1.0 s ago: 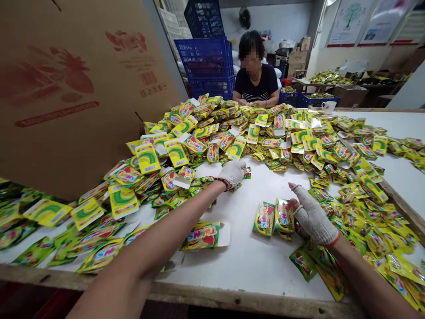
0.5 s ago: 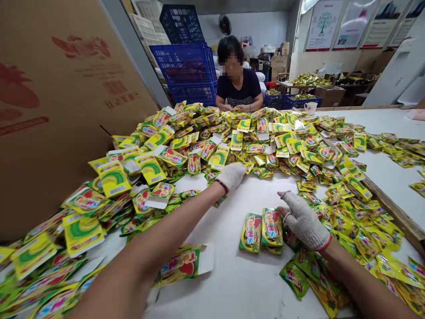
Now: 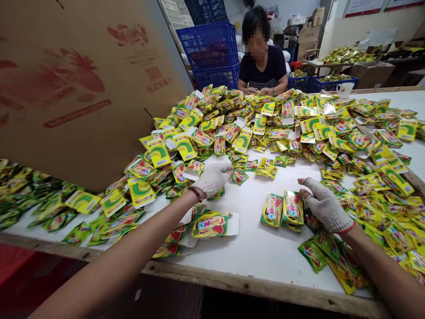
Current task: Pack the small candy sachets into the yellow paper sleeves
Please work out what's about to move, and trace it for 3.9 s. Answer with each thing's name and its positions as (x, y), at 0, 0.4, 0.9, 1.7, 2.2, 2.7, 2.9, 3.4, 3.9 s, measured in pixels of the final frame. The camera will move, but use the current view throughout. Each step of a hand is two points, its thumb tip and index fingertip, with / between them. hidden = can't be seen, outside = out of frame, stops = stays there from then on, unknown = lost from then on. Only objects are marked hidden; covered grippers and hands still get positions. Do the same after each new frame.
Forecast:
bunch of small candy sachets: hidden hidden hidden hidden hidden hidden hidden (320, 180) (296, 196)
left hand: (232, 171)/(233, 172) (244, 158)/(247, 157) (242, 152)/(243, 154) (307, 174)/(295, 183) unknown
right hand: (301, 190)/(297, 181) (307, 190)/(302, 181) (308, 193)/(301, 185) (324, 166)/(325, 172) unknown

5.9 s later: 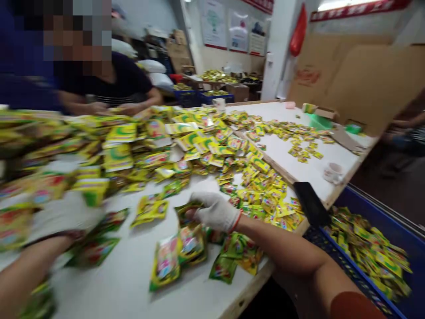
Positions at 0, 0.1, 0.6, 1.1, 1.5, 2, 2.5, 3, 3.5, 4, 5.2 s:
yellow-green paper sleeve: hidden hidden hidden (151, 266) (168, 269) (169, 266) (172, 264) (157, 282) (186, 318) outside outside
bunch of small candy sachets: (188, 211) (190, 217) (182, 227) (181, 227) (186, 243) (181, 241) (178, 247) hidden hidden hidden hidden
right hand: (186, 217)/(186, 216) (187, 219)/(183, 217) (178, 234)/(181, 223) (175, 228)/(180, 230) (182, 244)/(190, 245) (175, 238)/(183, 239) (190, 244)/(181, 257) (167, 296)/(174, 311) (198, 285)/(191, 274) (198, 295)/(190, 297) (202, 306)/(187, 318)

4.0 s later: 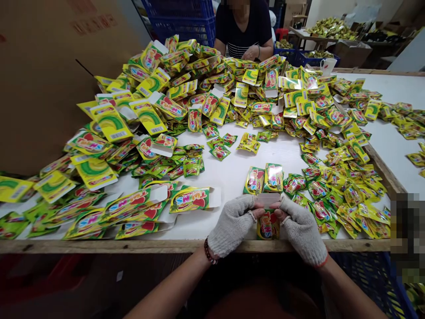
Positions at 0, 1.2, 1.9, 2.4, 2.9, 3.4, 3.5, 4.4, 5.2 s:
yellow-green paper sleeve: (268, 222) (267, 225) (271, 193) stops
yellow-green paper sleeve: (191, 198) (191, 198) (226, 203) (260, 224) (258, 227) (257, 227) (258, 227) (269, 225) hidden
yellow-green paper sleeve: hidden hidden (198, 188) (198, 188) (198, 188) (198, 188) (198, 188) (223, 205) (247, 227)
left hand: (264, 211)/(264, 210) (262, 220)/(271, 217) (228, 200)/(225, 192) (254, 212)/(253, 209) (256, 215)/(257, 218) (253, 224)/(260, 223) (253, 228)/(262, 228) (225, 196)/(218, 187) (241, 220)/(242, 221)
right hand: (275, 212)/(268, 209) (279, 219)/(269, 218) (272, 210)/(269, 202) (271, 211)/(267, 214) (267, 215)/(262, 217) (270, 220)/(261, 219) (275, 227)/(259, 225) (269, 222)/(263, 223) (264, 216)/(251, 208)

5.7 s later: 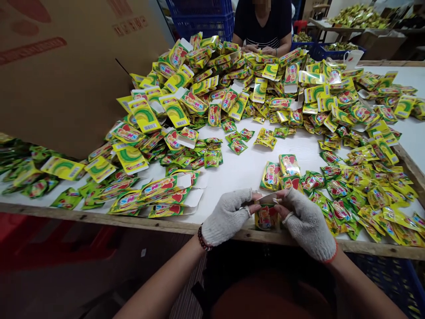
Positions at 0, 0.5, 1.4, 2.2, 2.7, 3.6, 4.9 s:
yellow-green paper sleeve: (268, 215) (268, 217) (268, 219) (257, 196) stops
yellow-green paper sleeve: (158, 186) (158, 186) (158, 186) (159, 185) (253, 212) (263, 220) (271, 195)
yellow-green paper sleeve: hidden hidden (169, 196) (169, 196) (169, 196) (169, 196) (184, 182)
left hand: (261, 206)/(266, 203) (266, 209)/(269, 208) (259, 222)/(268, 220) (167, 190)/(166, 178) (252, 210)/(245, 197) (261, 208)/(262, 208) (190, 191)/(200, 183)
right hand: (278, 207)/(273, 198) (276, 213)/(267, 210) (287, 221)/(268, 216) (270, 193)/(265, 177) (264, 205)/(261, 198) (268, 209)/(265, 211) (274, 214)/(254, 202)

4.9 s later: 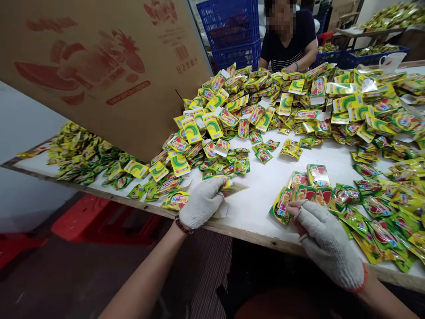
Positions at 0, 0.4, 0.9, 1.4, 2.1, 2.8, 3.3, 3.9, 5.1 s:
yellow-green paper sleeve: (220, 184) (284, 225) (285, 224) (287, 224) (287, 233) (317, 197) (321, 202) stops
yellow-green paper sleeve: (223, 181) (223, 181) (223, 181) (223, 181) (223, 181) (223, 186) (259, 199) (281, 224) (280, 220)
left hand: (225, 193)/(232, 186) (291, 218)/(291, 216) (277, 217)/(276, 214) (282, 213)/(282, 210) (279, 237)/(285, 234) (230, 184)/(232, 177) (252, 193)/(242, 181) (269, 214)/(270, 213) (270, 215)/(274, 217)
right hand: (303, 223)/(283, 208) (289, 220)/(280, 206) (300, 220)/(295, 211) (297, 218)/(289, 213) (304, 243)/(285, 230) (331, 193)/(323, 179) (295, 230)/(279, 222) (288, 217)/(281, 218) (291, 222)/(280, 221)

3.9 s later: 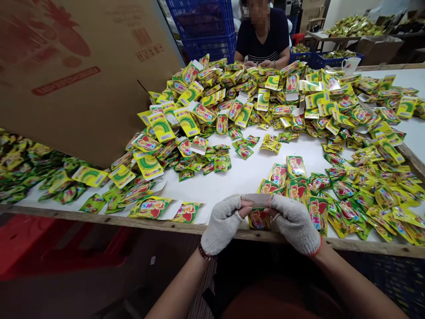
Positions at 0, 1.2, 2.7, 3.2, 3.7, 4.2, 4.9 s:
yellow-green paper sleeve: (259, 215) (257, 212) (307, 195) hidden hidden hidden hidden
yellow-green paper sleeve: (278, 175) (278, 175) (278, 175) (278, 175) (278, 175) (276, 173) (308, 200)
left hand: (250, 208)/(251, 208) (251, 209)/(255, 210) (279, 198)/(279, 180) unknown
right hand: (268, 209)/(262, 211) (271, 213)/(261, 214) (288, 202)/(308, 167) unknown

